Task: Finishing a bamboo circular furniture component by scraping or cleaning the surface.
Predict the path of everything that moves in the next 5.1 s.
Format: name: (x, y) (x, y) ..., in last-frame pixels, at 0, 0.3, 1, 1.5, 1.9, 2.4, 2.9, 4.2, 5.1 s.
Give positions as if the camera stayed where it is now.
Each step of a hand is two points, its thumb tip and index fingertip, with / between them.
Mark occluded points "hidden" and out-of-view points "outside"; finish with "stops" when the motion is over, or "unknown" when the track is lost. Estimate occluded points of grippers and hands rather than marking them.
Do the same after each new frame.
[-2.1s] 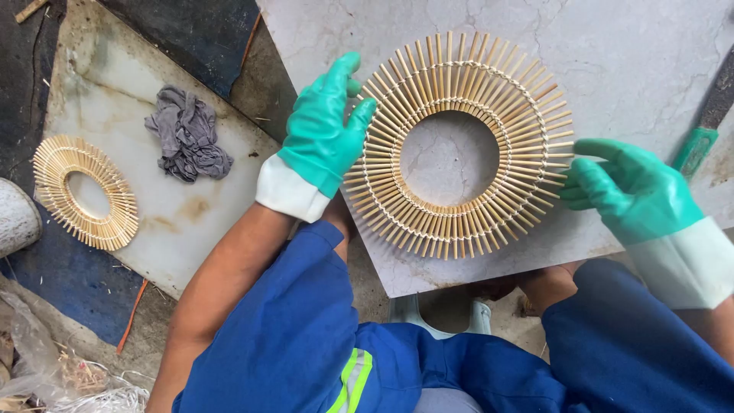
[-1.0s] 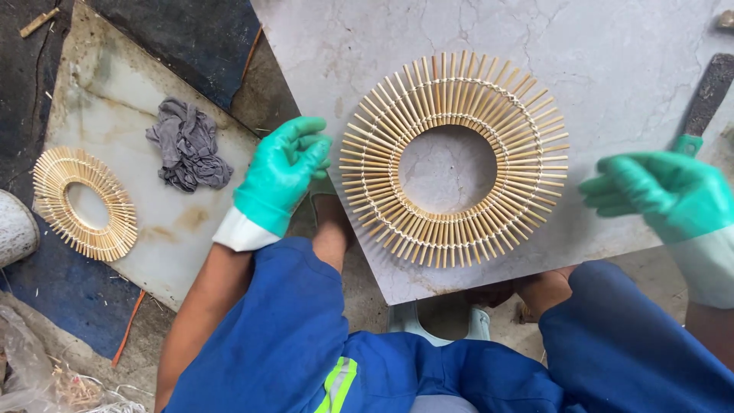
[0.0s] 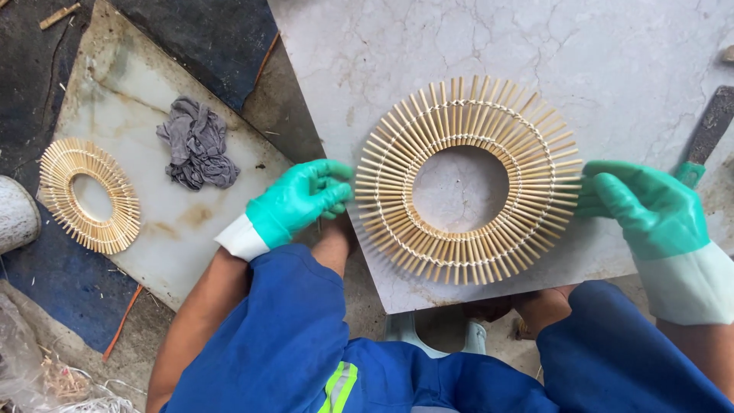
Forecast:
large woven bamboo ring: (463, 185) (469, 189) (475, 190) (463, 193) (459, 195) (458, 198) (454, 197) (463, 195) (459, 191)
left hand: (344, 193)/(353, 177) (406, 142)/(406, 71) (443, 142)/(460, 79) (436, 95)/(427, 86) (436, 93)/(432, 82) (416, 106)/(417, 99) (374, 138)/(369, 130) (403, 189)/(377, 106) (403, 192)/(375, 110)
right hand: (602, 184)/(592, 169) (500, 245)/(489, 212) (471, 257)/(441, 227) (457, 260)/(443, 228) (454, 262)/(441, 230) (461, 261)/(449, 233) (475, 269)/(455, 244) (623, 253)/(596, 222) unknown

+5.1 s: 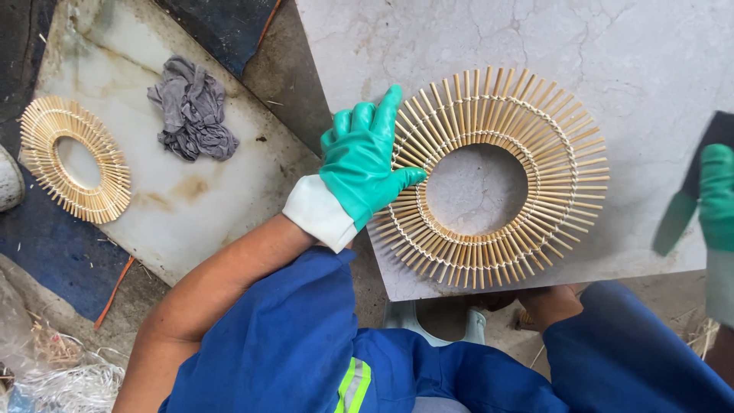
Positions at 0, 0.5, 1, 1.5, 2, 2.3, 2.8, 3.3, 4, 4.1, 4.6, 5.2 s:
green-handled scraper knife: hidden (508, 250) (481, 235) (517, 212) (497, 205) (483, 193) (522, 207) (505, 227) (495, 212) (492, 203) (516, 206) (509, 209)
left hand: (418, 180)/(393, 88) (421, 180)/(397, 88) (437, 180)/(414, 75) (433, 190)/(410, 87) (435, 188)/(409, 88) (434, 188)/(407, 86) (434, 190)/(408, 85) (435, 175)/(420, 75) (435, 182)/(411, 82) (436, 182)/(410, 81) (436, 181)/(412, 80) (436, 181)/(406, 79)

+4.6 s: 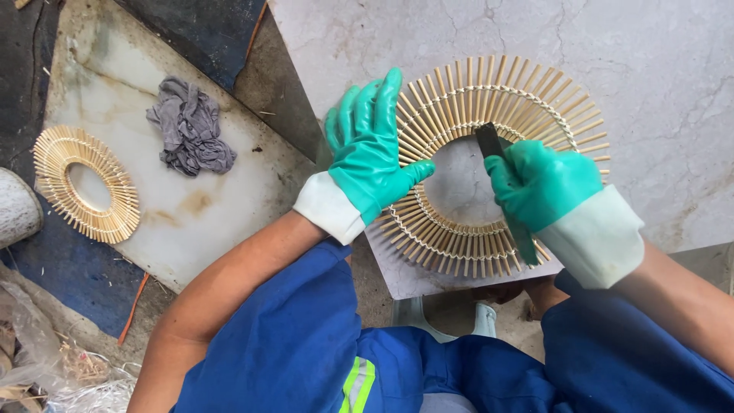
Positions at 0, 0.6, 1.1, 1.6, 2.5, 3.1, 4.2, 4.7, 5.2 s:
green-handled scraper knife: (506, 189) (501, 194) (477, 195) (488, 236) (516, 216) (479, 207) (508, 228) (506, 197) (479, 186)
left hand: (427, 173)/(391, 76) (427, 173)/(385, 75) (428, 178)/(392, 75) (437, 164)/(412, 57) (433, 169)/(398, 62) (429, 183)/(395, 80) (431, 162)/(406, 58) (423, 184)/(393, 82) (425, 177)/(390, 80)
right hand: (486, 166)/(502, 183) (480, 178)/(491, 193) (460, 187)/(467, 185) (466, 220)/(476, 214) (497, 187)/(503, 196) (461, 192)/(470, 191) (489, 213)/(500, 209) (498, 197)/(507, 189) (471, 183)/(477, 182)

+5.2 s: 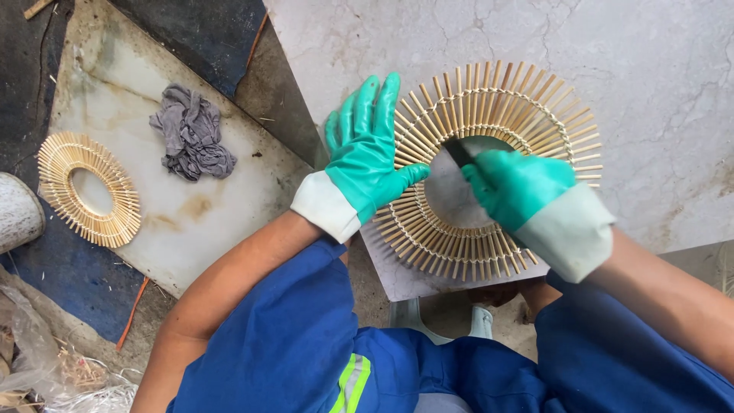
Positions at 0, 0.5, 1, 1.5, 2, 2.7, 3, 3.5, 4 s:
green-handled scraper knife: (477, 180) (479, 200) (482, 193) (477, 208) (476, 199) (479, 198) (483, 198) (492, 230) (488, 196)
left hand: (424, 174)/(389, 78) (424, 176)/(387, 78) (426, 175)/(385, 79) (422, 173)/(405, 78) (422, 169)/(400, 81) (421, 168)/(401, 81) (420, 168)/(397, 76) (435, 155)/(443, 57) (439, 154)/(452, 58)
right hand: (469, 177)/(475, 177) (461, 191)/(471, 189) (467, 184)/(473, 181) (463, 185)/(467, 197) (466, 174)/(467, 179) (473, 172)/(471, 173) (477, 168)/(474, 170) (469, 209)/(482, 216) (479, 169)/(477, 169)

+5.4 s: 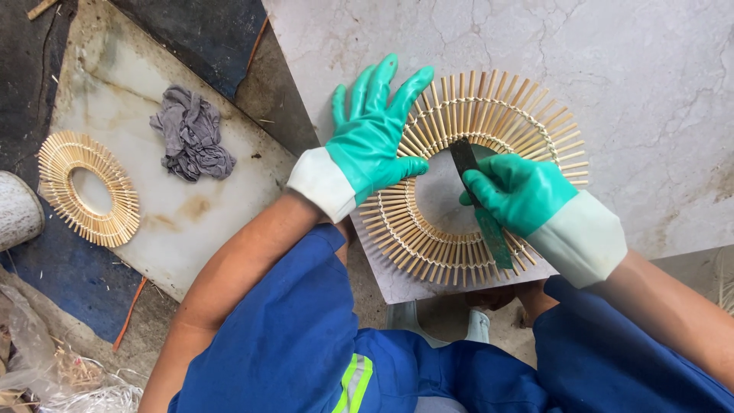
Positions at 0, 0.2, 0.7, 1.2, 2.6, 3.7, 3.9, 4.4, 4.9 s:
large woven bamboo ring: (468, 184) (461, 185) (469, 179) (468, 182) (475, 180) (472, 183) (470, 182) (482, 176) (472, 181)
green-handled scraper knife: (482, 204) (494, 230) (484, 192) (490, 231) (501, 214) (495, 233) (493, 233) (513, 208) (503, 215)
left hand: (422, 173)/(426, 73) (415, 179)/(403, 76) (418, 187)/(396, 82) (420, 181)/(404, 84) (425, 178)/(398, 77) (417, 180)/(415, 77) (416, 181)/(421, 76) (422, 191)/(397, 83) (424, 182)/(395, 79)
right hand: (470, 179)/(469, 186) (476, 209)/(484, 208) (472, 171)/(477, 178) (470, 210)/(483, 213) (485, 197)/(490, 202) (472, 217)/(486, 213) (471, 218)/(484, 211) (495, 201)/(504, 197) (482, 203)/(492, 199)

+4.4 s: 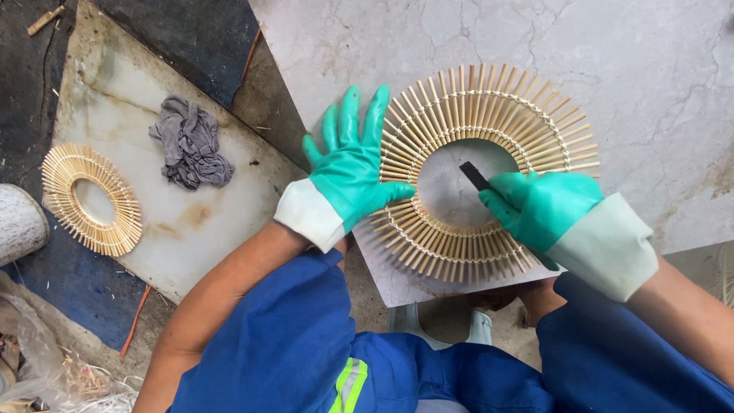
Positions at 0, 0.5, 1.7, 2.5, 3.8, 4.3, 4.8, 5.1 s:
large woven bamboo ring: (473, 179) (463, 185) (467, 180) (460, 190) (458, 191) (460, 190) (450, 188) (449, 187)
green-handled scraper knife: (505, 210) (495, 218) (496, 195) (472, 215) (476, 236) (478, 234) (486, 243) (489, 226)
left hand: (414, 196)/(384, 89) (416, 187)/(382, 86) (420, 182)/(384, 86) (420, 182)/(389, 88) (418, 185)/(418, 85) (417, 184)/(427, 77) (406, 189)/(384, 82) (405, 196)/(374, 92)
right hand: (486, 204)/(496, 199) (473, 206)/(483, 202) (479, 173)/(494, 183) (446, 194)/(463, 196) (455, 214)/(468, 215) (454, 212)/(469, 211) (458, 220)/(469, 217) (458, 213)/(464, 210)

